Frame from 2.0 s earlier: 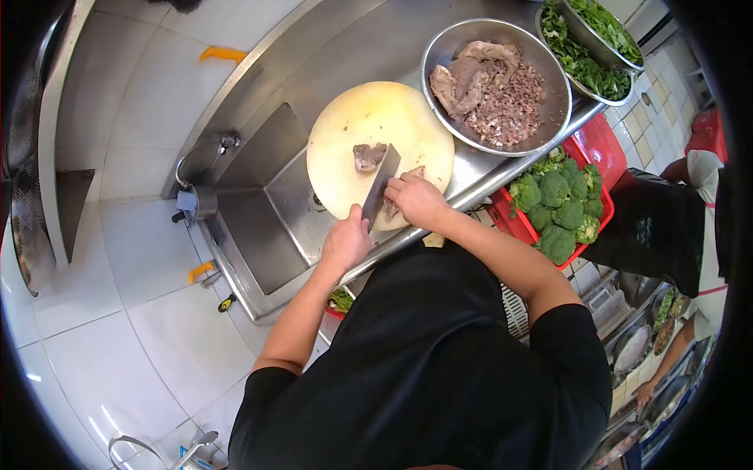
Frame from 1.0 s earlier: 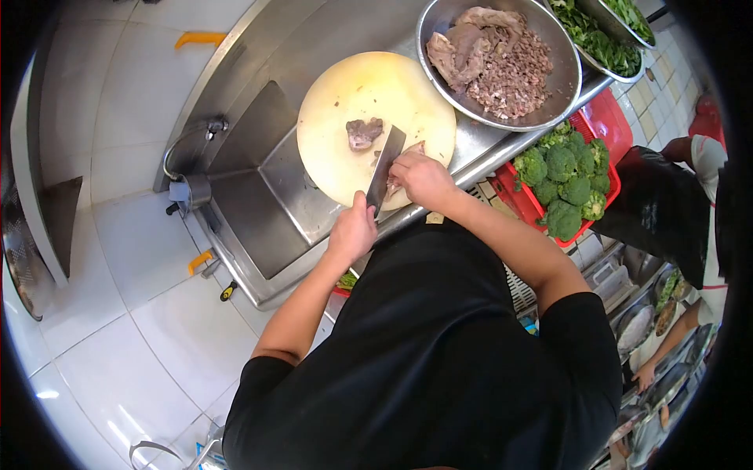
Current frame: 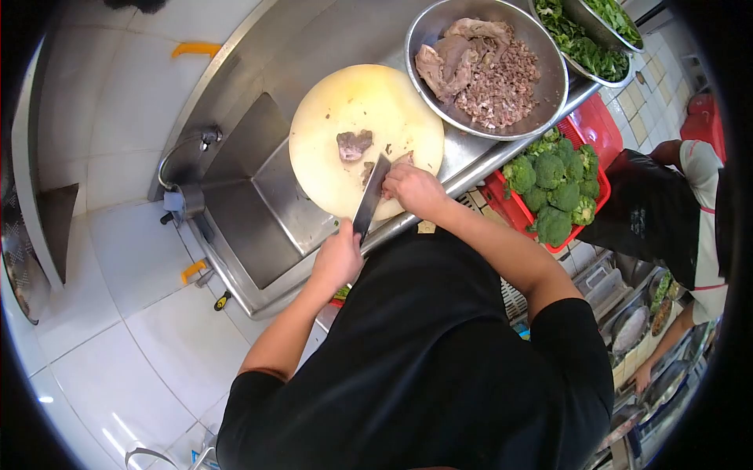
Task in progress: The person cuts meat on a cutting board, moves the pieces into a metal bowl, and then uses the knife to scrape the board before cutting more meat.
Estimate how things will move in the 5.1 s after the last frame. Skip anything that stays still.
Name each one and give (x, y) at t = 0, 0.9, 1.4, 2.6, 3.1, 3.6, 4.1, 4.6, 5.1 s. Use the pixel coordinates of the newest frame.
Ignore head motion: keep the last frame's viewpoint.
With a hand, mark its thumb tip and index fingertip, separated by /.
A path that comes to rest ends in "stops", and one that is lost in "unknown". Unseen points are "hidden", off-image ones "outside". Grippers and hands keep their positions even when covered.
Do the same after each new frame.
steel cleaver: (369, 201) (355, 181) (343, 192) (359, 201) (369, 184) (372, 183) (362, 207) (360, 209) (369, 202)
long piece of cooked meat: (391, 182) (399, 174) (380, 179) (374, 196) (376, 196) (380, 195) (378, 197) (380, 197) (384, 193)
left hand: (359, 234)/(349, 226) (347, 214)/(338, 211) (339, 226)/(331, 223) (344, 234)/(337, 228) (354, 218)/(346, 212) (354, 217)/(345, 210) (348, 238)/(339, 231) (344, 240)/(337, 236) (356, 237)/(347, 229)
right hand: (390, 195)/(392, 192) (415, 172)/(405, 167) (389, 186)/(381, 175) (388, 198)/(377, 190) (390, 197)/(382, 192) (391, 192)/(381, 185) (391, 196)/(382, 190) stops

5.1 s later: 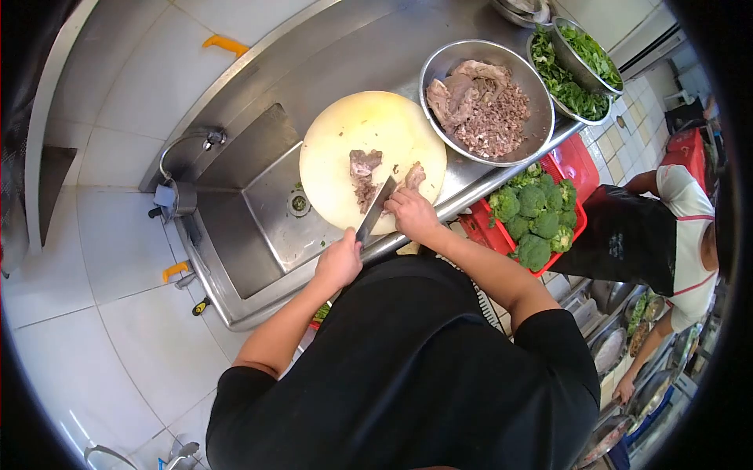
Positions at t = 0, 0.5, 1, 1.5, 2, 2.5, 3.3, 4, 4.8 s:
steel cleaver: (374, 213) (366, 208) (363, 211) (376, 200) (366, 205) (370, 194) (370, 195) (369, 198) (389, 180)
long piece of cooked meat: (387, 207) (411, 193) (396, 197) (397, 198) (397, 193) (397, 198) (398, 200) (396, 208) (398, 206)
left hand: (359, 245)/(350, 237) (352, 239)/(344, 236) (350, 237)/(342, 236) (360, 232)/(352, 230) (349, 230)/(342, 230) (356, 216)/(357, 217) (356, 214)/(357, 216) (354, 216)/(354, 218) (375, 198)/(371, 201)
right hand: (396, 213)/(389, 207) (426, 189)/(414, 175) (407, 197)/(401, 184) (412, 195)/(403, 183) (408, 195)/(406, 181) (412, 194)/(408, 186) (409, 191)/(410, 184) (410, 196)/(408, 192) (415, 200)/(408, 191)

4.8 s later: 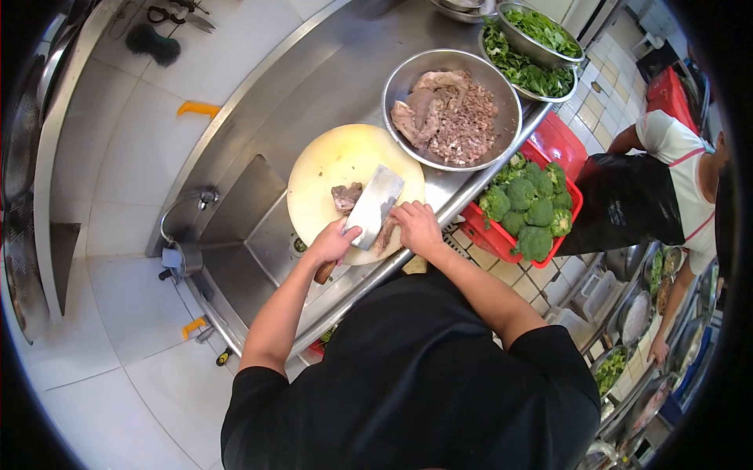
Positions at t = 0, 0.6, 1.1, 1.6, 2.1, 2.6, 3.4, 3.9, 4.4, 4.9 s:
steel cleaver: (372, 209) (367, 218) (361, 234) (378, 214) (368, 216) (367, 219) (369, 245) (374, 233) (369, 248) (371, 246)
long piece of cooked meat: (386, 231) (384, 238) (384, 238) (387, 233) (386, 234) (383, 230) (379, 245) stops
left hand: (361, 229)/(359, 232) (356, 237)/(354, 238) (351, 253)/(352, 253) (370, 238)/(365, 235) (360, 240)/(353, 240) (362, 250)/(353, 250) (352, 279)/(349, 273) (363, 270)/(359, 261) (361, 283)/(353, 278) (362, 281)/(354, 279)
right hand: (400, 222)/(392, 215) (403, 227)/(392, 219) (403, 226)/(393, 219) (401, 229)/(391, 222) (407, 235)/(395, 229) (397, 234)/(388, 230) (395, 241)/(389, 236) stops

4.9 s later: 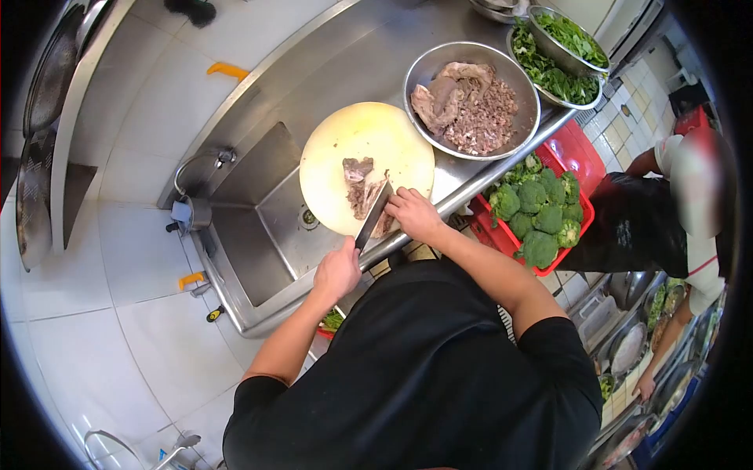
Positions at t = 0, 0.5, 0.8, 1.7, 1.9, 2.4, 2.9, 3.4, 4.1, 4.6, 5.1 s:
steel cleaver: (372, 219) (375, 215) (385, 187) (377, 217) (381, 201) (373, 206) (369, 215) (371, 220) (379, 201) (388, 194) (389, 189)
left hand: (357, 251)/(351, 248) (362, 250)/(354, 244) (372, 218)/(365, 213) (364, 251)/(356, 244) (370, 234)/(363, 228) (359, 234)/(353, 230) (351, 247)/(345, 242) (359, 246)/(352, 240) (363, 229)/(356, 225) (371, 225)/(364, 219) (373, 219)/(366, 212)

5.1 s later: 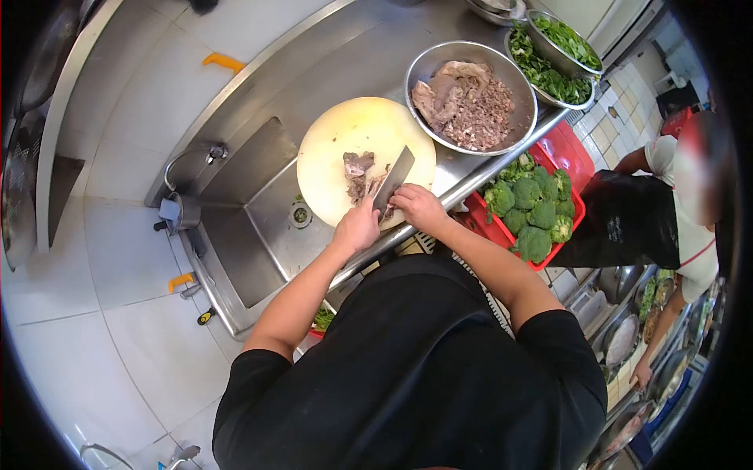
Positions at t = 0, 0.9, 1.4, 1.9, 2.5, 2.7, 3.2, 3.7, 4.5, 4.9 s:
steel cleaver: (392, 183) (381, 201) (380, 211) (393, 184) (391, 188) (384, 204) (387, 206) (384, 211) (391, 194) (378, 215)
left hand: (376, 214)/(368, 207) (364, 230)/(358, 226) (366, 241)/(359, 231) (378, 212)/(370, 206) (375, 217)/(368, 210) (369, 233)/(361, 228) (374, 237)/(364, 232) (371, 240)/(362, 236) (376, 225)/(367, 218) (362, 243)/(354, 238)

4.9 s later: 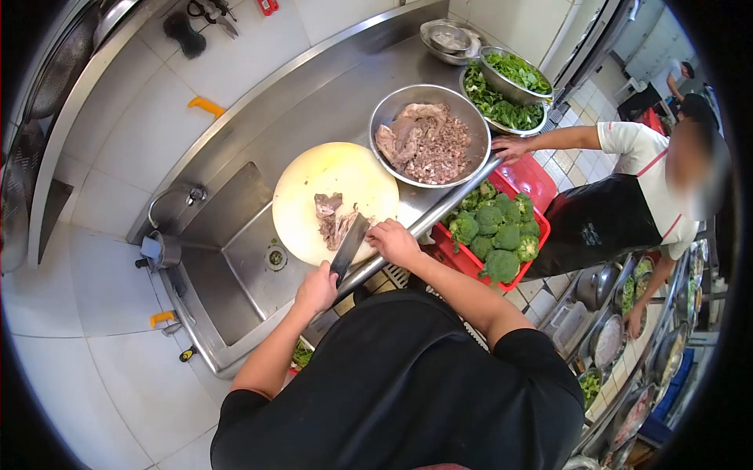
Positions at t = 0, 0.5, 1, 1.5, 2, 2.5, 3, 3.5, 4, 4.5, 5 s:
steel cleaver: (348, 249) (350, 237) (355, 235) (347, 252) (350, 241) (313, 229) (309, 231) (307, 247) (309, 243) (283, 232) (289, 253)
long piece of cooked meat: (369, 237) (361, 243) (361, 242) (355, 233) (357, 234) (349, 231) (340, 233) (344, 236) (344, 238) (336, 233) (343, 234)
left hand: (335, 275)/(327, 271) (336, 264)/(329, 261) (342, 263)/(335, 260) (329, 278)/(321, 276) (334, 267)/(326, 264) (305, 255)/(297, 257) (297, 254)/(291, 255) (298, 272)/(294, 276) (298, 266)/(294, 266) (277, 256)/(272, 261) (284, 278)/(280, 282)
right hand: (373, 243)/(370, 237) (366, 245)/(363, 242) (370, 247)/(364, 243) (376, 244)/(372, 242) (376, 243)/(374, 241) (379, 220)/(375, 219) (366, 233)/(356, 225) (347, 228)/(342, 224) (346, 249)/(335, 232) (334, 237)/(321, 229) (341, 226)/(329, 219)

